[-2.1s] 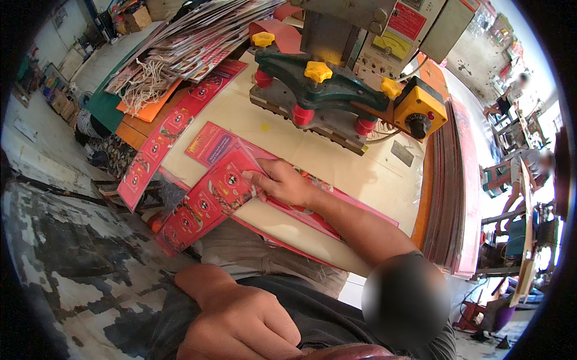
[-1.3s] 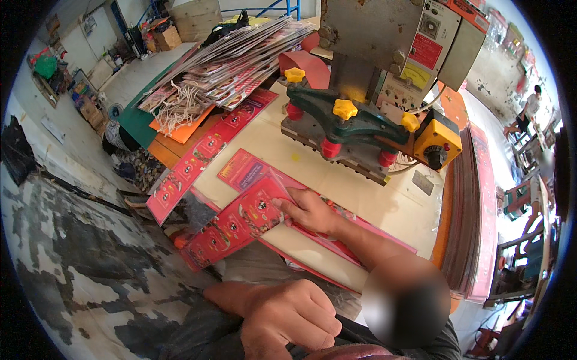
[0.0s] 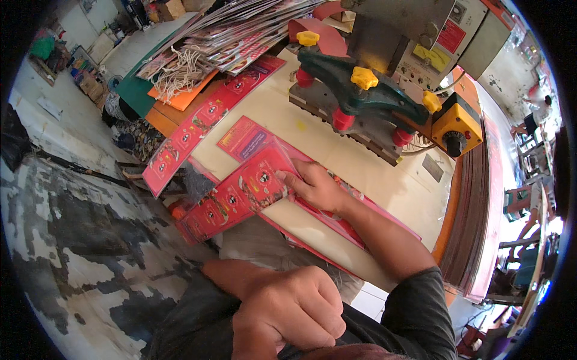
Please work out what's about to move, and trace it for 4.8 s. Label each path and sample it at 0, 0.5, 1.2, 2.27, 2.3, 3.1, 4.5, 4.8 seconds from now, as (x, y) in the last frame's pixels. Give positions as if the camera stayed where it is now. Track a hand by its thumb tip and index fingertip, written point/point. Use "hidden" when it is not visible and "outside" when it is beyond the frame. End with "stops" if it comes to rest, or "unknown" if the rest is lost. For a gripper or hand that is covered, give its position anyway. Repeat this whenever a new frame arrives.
red printed strip in clear plastic: (239, 193) (240, 192) (256, 187) (298, 160) (305, 162) (334, 211) stops
left hand: outside (261, 353)/(298, 321) (198, 170)/(197, 154) (196, 169)/(196, 156) (195, 169)/(195, 156) (212, 156)/(207, 145) (234, 135)/(225, 131) (236, 134)/(225, 130)
right hand: (280, 175)/(286, 182) (278, 178)/(285, 184) (271, 179)/(279, 178) (377, 157)/(358, 163) (382, 158)/(362, 161) (476, 278)/(479, 261) (414, 270)/(414, 276) (416, 270)/(411, 274)

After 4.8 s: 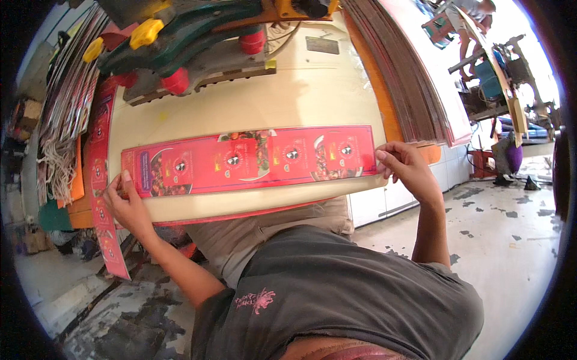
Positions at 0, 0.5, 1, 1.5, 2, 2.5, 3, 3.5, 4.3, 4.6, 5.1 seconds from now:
red printed strip in clear plastic: (252, 160) (251, 147) (245, 137) (238, 145) (246, 138) (251, 139) (224, 146) (209, 149) (211, 147) (204, 156) (213, 154)
red printed strip with purple label: hidden hidden (239, 130) (231, 146) hidden hidden hidden hidden hidden hidden hidden
left hand: (128, 172)/(121, 176) (124, 176)/(123, 178) (104, 191)/(106, 184) (92, 200)/(105, 181) (93, 199)/(108, 177) (93, 198)/(107, 176) (99, 195)/(110, 174) (99, 196)/(107, 176) (102, 191)/(104, 179) (100, 197)/(108, 187) (100, 200)/(102, 194)
right hand: (381, 153)/(379, 158) (385, 139)/(381, 138) (383, 116)/(382, 114) (396, 105)/(380, 105) (388, 102)/(368, 105) (373, 107)/(365, 106) (380, 104)/(371, 103) (387, 100)/(375, 101) (389, 99)/(375, 100) (405, 103)/(378, 110) (407, 101)/(380, 109)

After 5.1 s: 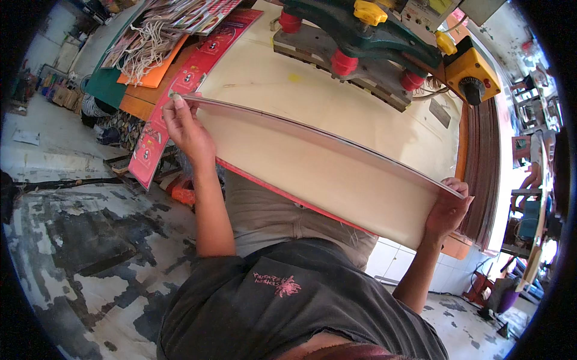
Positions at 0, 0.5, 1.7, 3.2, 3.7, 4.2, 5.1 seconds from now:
red printed strip in clear plastic: (330, 140) (327, 139) (330, 140) (348, 157) (347, 161) (344, 156) (332, 162)
left hand: (178, 101)/(184, 97) (178, 102)/(184, 101) (178, 100)/(185, 101) (192, 90)/(195, 91) (219, 93)/(211, 81) (227, 96)/(225, 86) (236, 104)/(236, 94)
right hand: (475, 199)/(453, 192) (472, 199)/(452, 192) (466, 197)/(450, 190) (458, 187)/(445, 191) (442, 189)/(445, 185) (453, 191)/(456, 187) (417, 196)/(424, 184)

